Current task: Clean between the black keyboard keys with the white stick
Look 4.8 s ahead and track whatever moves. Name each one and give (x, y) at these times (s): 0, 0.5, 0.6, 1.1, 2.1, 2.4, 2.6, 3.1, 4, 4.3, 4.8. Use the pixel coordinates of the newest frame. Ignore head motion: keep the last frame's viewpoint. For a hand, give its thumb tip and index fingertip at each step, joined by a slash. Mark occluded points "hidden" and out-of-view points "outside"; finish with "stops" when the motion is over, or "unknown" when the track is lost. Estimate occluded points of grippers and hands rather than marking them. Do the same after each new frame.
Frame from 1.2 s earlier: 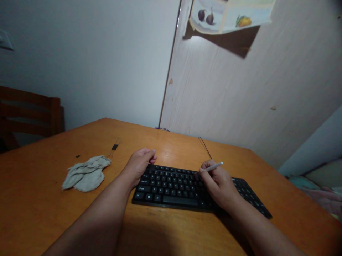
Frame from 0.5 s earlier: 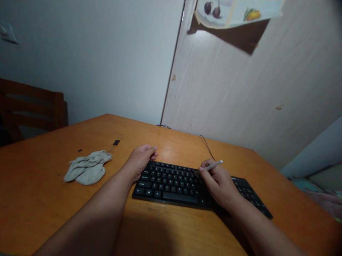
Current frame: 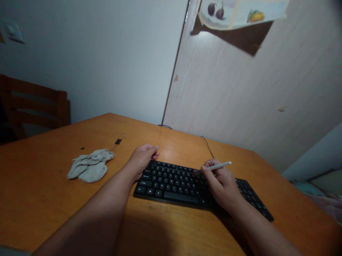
white stick brush: (212, 168) (208, 170) (205, 171) (210, 169) (205, 168) (204, 169) (203, 171) (204, 171) (206, 172) (201, 176) (203, 175)
right hand: (203, 168)/(203, 173) (200, 170)/(200, 175) (199, 172)/(199, 177) (202, 170)/(202, 174) (198, 169)/(197, 172) (197, 170)/(196, 173) (195, 171)/(195, 174) (196, 172)/(196, 175) (197, 173)/(197, 179) (193, 178)/(195, 184) (194, 176)/(195, 182)

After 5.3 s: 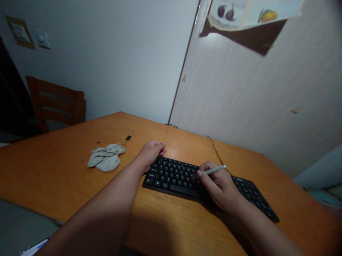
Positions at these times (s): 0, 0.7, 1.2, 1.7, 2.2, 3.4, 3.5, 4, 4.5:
white stick brush: (208, 172) (212, 173) (209, 173) (205, 176) (206, 175) (204, 173) (204, 172) (204, 172) (211, 161)
right hand: (200, 173)/(202, 180) (203, 176)/(203, 182) (200, 175)/(200, 181) (198, 178)/(198, 184) (197, 177)/(196, 182) (196, 175)/(196, 180) (196, 174)/(195, 178) (196, 173)/(195, 177) (202, 161)/(201, 165)

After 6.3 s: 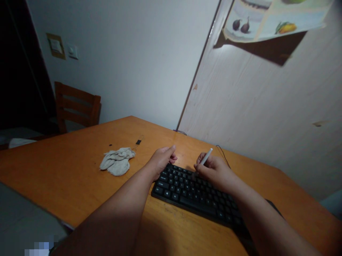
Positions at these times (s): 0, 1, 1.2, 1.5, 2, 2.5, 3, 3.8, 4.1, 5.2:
white stick brush: (204, 161) (201, 162) (200, 164) (201, 163) (196, 164) (195, 166) (198, 166) (194, 164) (191, 167) (188, 169)
left hand: (176, 146)/(175, 156) (173, 153)/(174, 157) stops
right hand: (196, 166)/(198, 168) (194, 164)/(195, 167) (193, 166)/(195, 169) (193, 165)/(195, 168) (189, 165)/(191, 169) (189, 168)/(191, 172) (190, 171)/(192, 174) (187, 165)/(188, 169) (183, 168)/(186, 173) (180, 173)/(181, 175)

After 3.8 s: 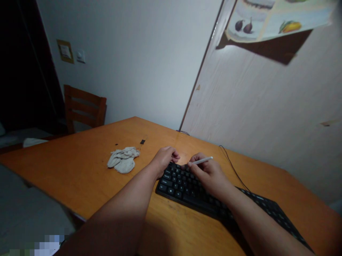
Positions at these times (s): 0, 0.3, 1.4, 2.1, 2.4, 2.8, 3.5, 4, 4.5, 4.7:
white stick brush: (197, 163) (194, 166) (190, 168) (193, 169) (199, 166) (192, 169) (198, 171) (196, 173) (196, 170) (186, 176)
right hand: (190, 164)/(191, 168) (186, 167)/(189, 172) (183, 171)/(184, 174) (189, 172)/(188, 176) (195, 172)/(194, 176) (185, 173)/(185, 176) (192, 177)/(193, 183) (192, 178)/(192, 184) (189, 176)/(188, 181) (180, 180)/(179, 184)

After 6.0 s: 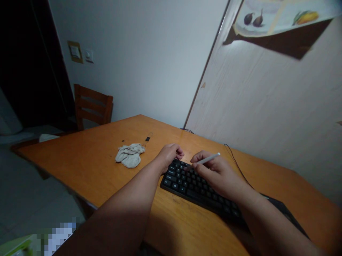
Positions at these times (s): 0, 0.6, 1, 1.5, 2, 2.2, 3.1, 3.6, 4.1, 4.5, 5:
white stick brush: (201, 162) (192, 165) (189, 167) (192, 170) (189, 175) (191, 172) (204, 178) (221, 187) (240, 194) (246, 194) (251, 193)
left hand: (180, 149)/(182, 152) (179, 145)/(181, 151) (178, 146)/(181, 151) (178, 146)/(181, 151) (178, 145)/(181, 151) (179, 145)/(181, 151) (179, 145)/(181, 151) (178, 145)/(180, 151) (176, 144)/(178, 150) stops
right hand: (195, 166)/(193, 168) (187, 166)/(185, 165) (184, 170)/(183, 173) (189, 175)/(188, 178) (185, 179)/(184, 184) (186, 176)/(184, 180) (203, 186)/(199, 190) (221, 196)/(216, 196) (233, 193)/(234, 200) (240, 195)/(243, 200) (244, 193)/(245, 197)

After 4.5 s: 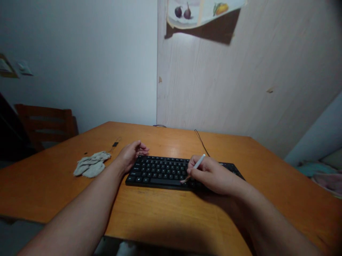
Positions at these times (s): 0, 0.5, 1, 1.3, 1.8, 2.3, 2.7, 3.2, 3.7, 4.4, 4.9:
white stick brush: (194, 168) (202, 166) (205, 163) (203, 155) (202, 156) (203, 154) (198, 158) (198, 157) (194, 162) (199, 161) (200, 162)
right hand: (190, 170)/(192, 173) (197, 168)/(198, 170) (201, 164)/(202, 167) (199, 158)/(199, 160) (198, 159)/(199, 162) (197, 155)/(197, 159) (195, 159)/(194, 164) (194, 158)/(194, 164) (191, 162)/(190, 167) (195, 163)/(194, 169) (195, 165)/(195, 171)

